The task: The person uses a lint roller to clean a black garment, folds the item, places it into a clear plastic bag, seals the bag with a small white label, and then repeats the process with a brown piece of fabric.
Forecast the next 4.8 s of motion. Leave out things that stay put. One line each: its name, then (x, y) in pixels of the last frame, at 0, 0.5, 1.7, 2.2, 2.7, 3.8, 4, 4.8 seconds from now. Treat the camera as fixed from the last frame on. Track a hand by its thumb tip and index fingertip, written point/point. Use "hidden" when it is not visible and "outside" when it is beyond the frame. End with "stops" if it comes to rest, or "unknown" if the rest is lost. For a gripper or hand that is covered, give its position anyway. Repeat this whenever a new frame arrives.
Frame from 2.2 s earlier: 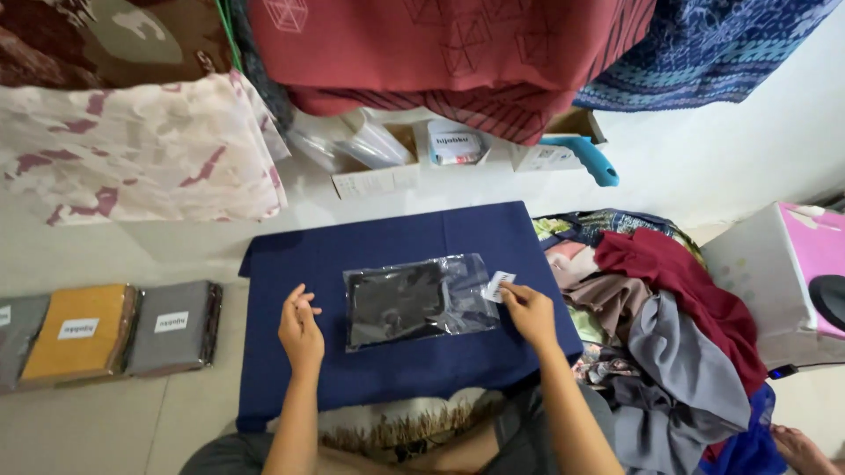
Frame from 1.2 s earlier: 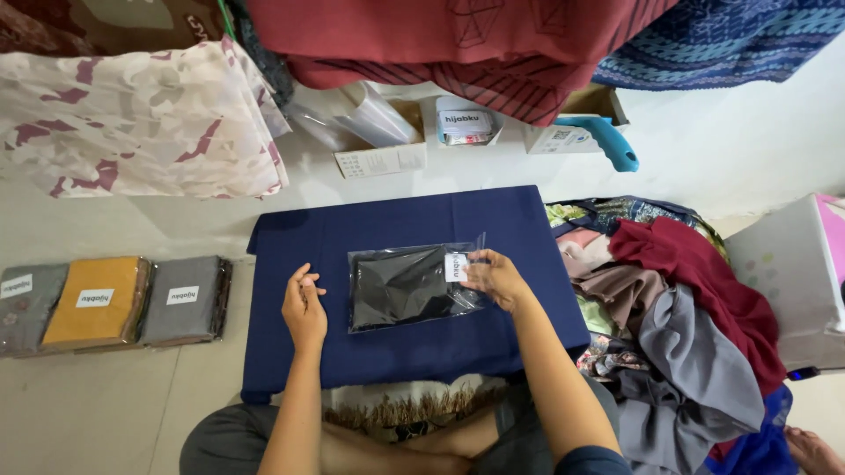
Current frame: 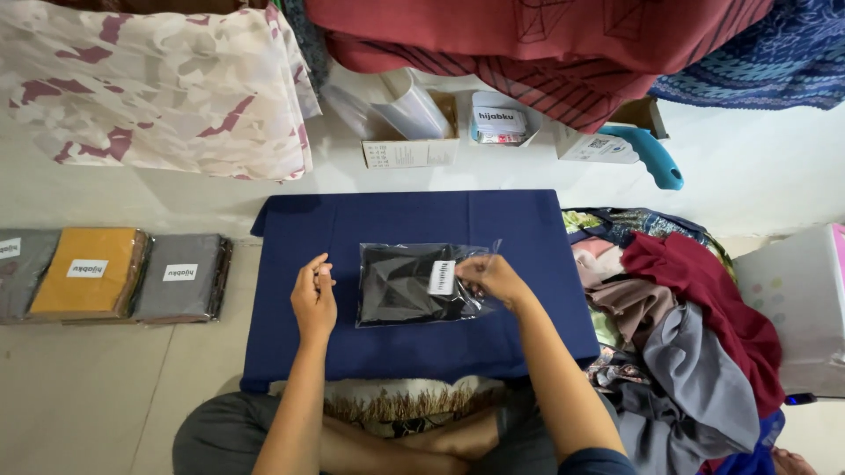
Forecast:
clear plastic bag with folded black garment: (416, 282) (414, 282) (412, 282) (437, 282) (440, 278) (445, 261) (450, 245) (437, 283)
small white hijabku label: (442, 277) (440, 282) (413, 279) (419, 277) (416, 281) (440, 268) (441, 273) hidden
left hand: (323, 268)/(328, 257) (321, 267)/(328, 257) (364, 277)/(357, 274) (429, 283)/(420, 251) (441, 255)/(434, 240) (405, 198)/(399, 197) (412, 200)/(402, 200) (400, 331)/(404, 329)
right hand: (457, 273)/(457, 272) (454, 275)/(453, 269) (442, 265)/(441, 265) (504, 291)/(518, 269) (504, 292)/(517, 276) (489, 212)/(500, 207) (485, 207)/(495, 198) (481, 330)/(475, 329)

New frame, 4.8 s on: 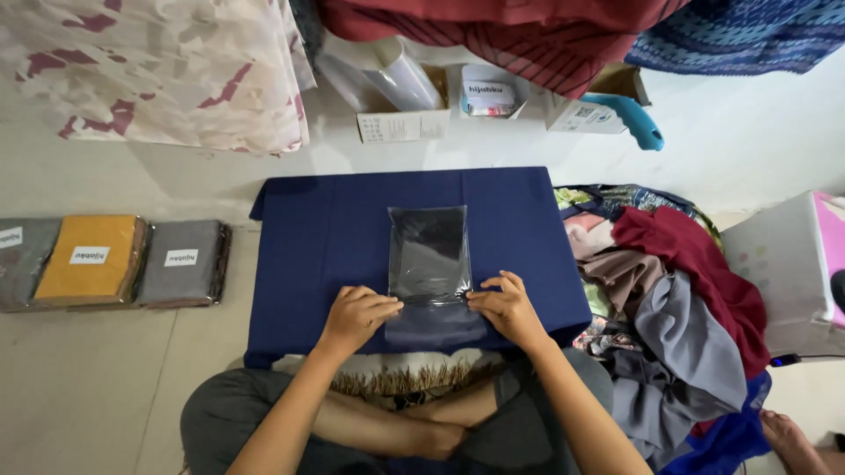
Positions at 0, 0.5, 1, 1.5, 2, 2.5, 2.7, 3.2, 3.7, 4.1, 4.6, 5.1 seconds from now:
left hand: (395, 308)/(399, 306) (395, 295)/(391, 294) (393, 296)/(378, 283) (444, 246)/(436, 219) (429, 248)/(428, 217) stops
right hand: (473, 305)/(468, 304) (472, 285)/(469, 289) (471, 284)/(472, 293) (476, 286)/(481, 278) (431, 242)/(442, 217) stops

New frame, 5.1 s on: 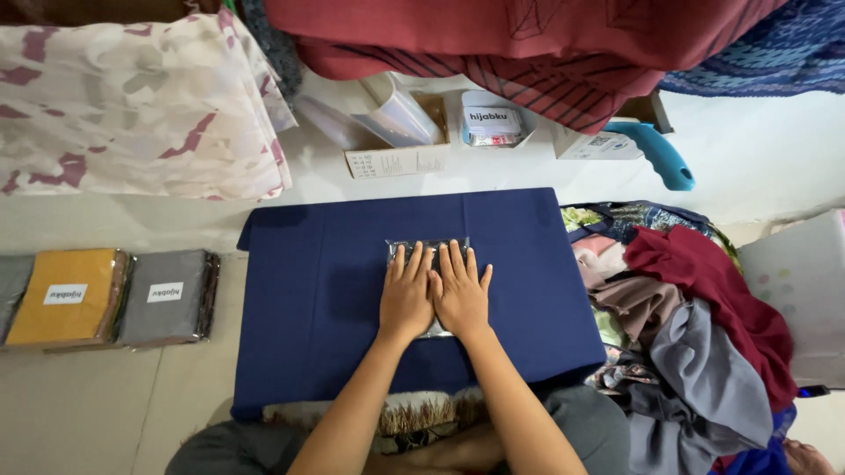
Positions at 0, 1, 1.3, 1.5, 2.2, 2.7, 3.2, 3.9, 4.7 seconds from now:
clear plastic bag with folded black garment: (430, 288) (431, 281) (442, 282) (444, 303) (439, 305) (443, 305) (445, 299) (437, 309) (433, 316)
left hand: (432, 279)/(430, 250) (419, 336)/(418, 310) (406, 296)/(398, 277) (409, 265)/(393, 255) (442, 290)/(431, 263) (444, 293)/(433, 267) (439, 290)/(425, 259) (440, 297)/(434, 266) (438, 289)/(431, 264)
right hand: (431, 276)/(442, 249) (474, 313)/(467, 301) (482, 290)/(486, 282) (475, 263)/(479, 259) (437, 288)/(447, 260) (443, 292)/(449, 262) (441, 287)/(450, 260) (444, 294)/(446, 263) (450, 292)/(461, 257)

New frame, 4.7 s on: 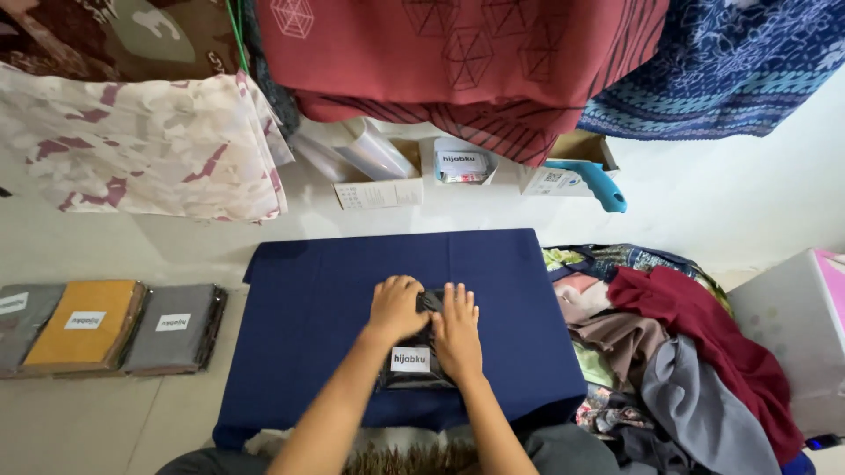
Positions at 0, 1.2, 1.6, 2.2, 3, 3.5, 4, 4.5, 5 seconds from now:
clear plastic bag with folded black garment: (421, 339) (197, 278) (176, 305) (178, 303) (176, 293) (177, 294) stops
small white hijabku label: (411, 359) (223, 262) (186, 287) (186, 287) (184, 278) stops
left hand: (428, 315)/(422, 292) (160, 299)/(169, 295) (156, 320)/(164, 330) (152, 325)/(162, 329) (190, 318)/(164, 308) (206, 290)/(195, 270) (214, 290)/(204, 267) stops
right hand: (437, 315)/(447, 283) (507, 306)/(498, 298) unknown

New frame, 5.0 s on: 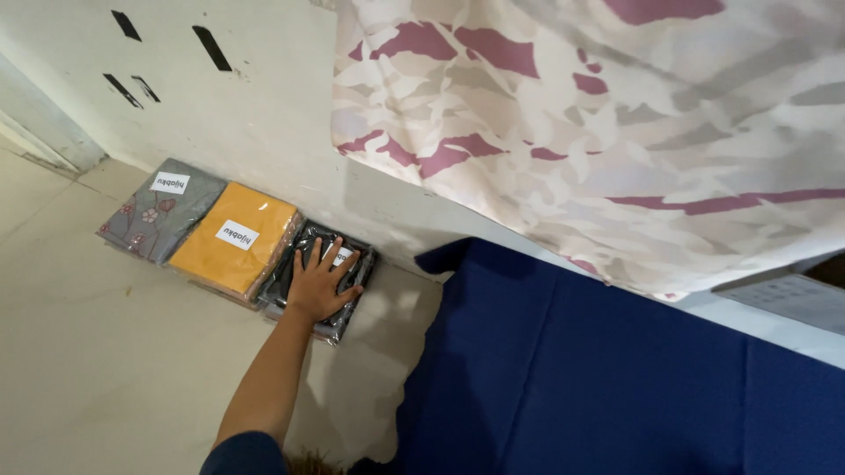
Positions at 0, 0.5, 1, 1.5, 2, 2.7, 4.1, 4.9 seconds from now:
small white hijabku label: (341, 257) (346, 268) (337, 290) stops
left hand: (363, 290)/(357, 255) (355, 275)/(347, 267) (640, 453)/(642, 424) outside outside/(685, 469) outside outside unknown
right hand: (768, 449)/(733, 431) outside outside outside outside unknown

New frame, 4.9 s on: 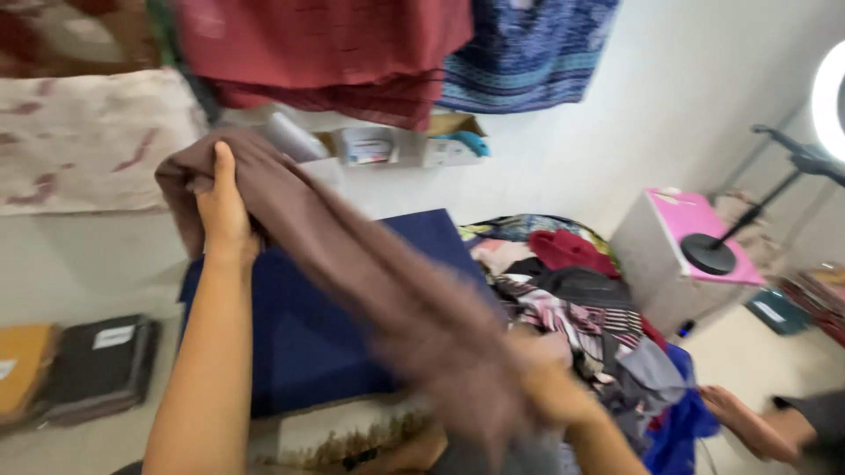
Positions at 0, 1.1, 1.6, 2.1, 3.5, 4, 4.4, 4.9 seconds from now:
brown fabric: (363, 270) (281, 393) outside (287, 428) (334, 366) (319, 352) (332, 341) (332, 386)
left hand: (222, 154)/(242, 152) (274, 300)/(289, 287) (321, 343)/(335, 338) (217, 358)/(224, 342) (205, 315)/(192, 315) (208, 339)/(199, 345) (200, 341)/(193, 343) (40, 298)/(17, 314)
right hand: (528, 357)/(516, 341) (407, 302)/(405, 276) (343, 376)/(330, 307) (415, 334)/(412, 323) (456, 303)/(456, 295) (384, 284)/(403, 269) (445, 261)/(438, 259) (513, 214)/(512, 218)

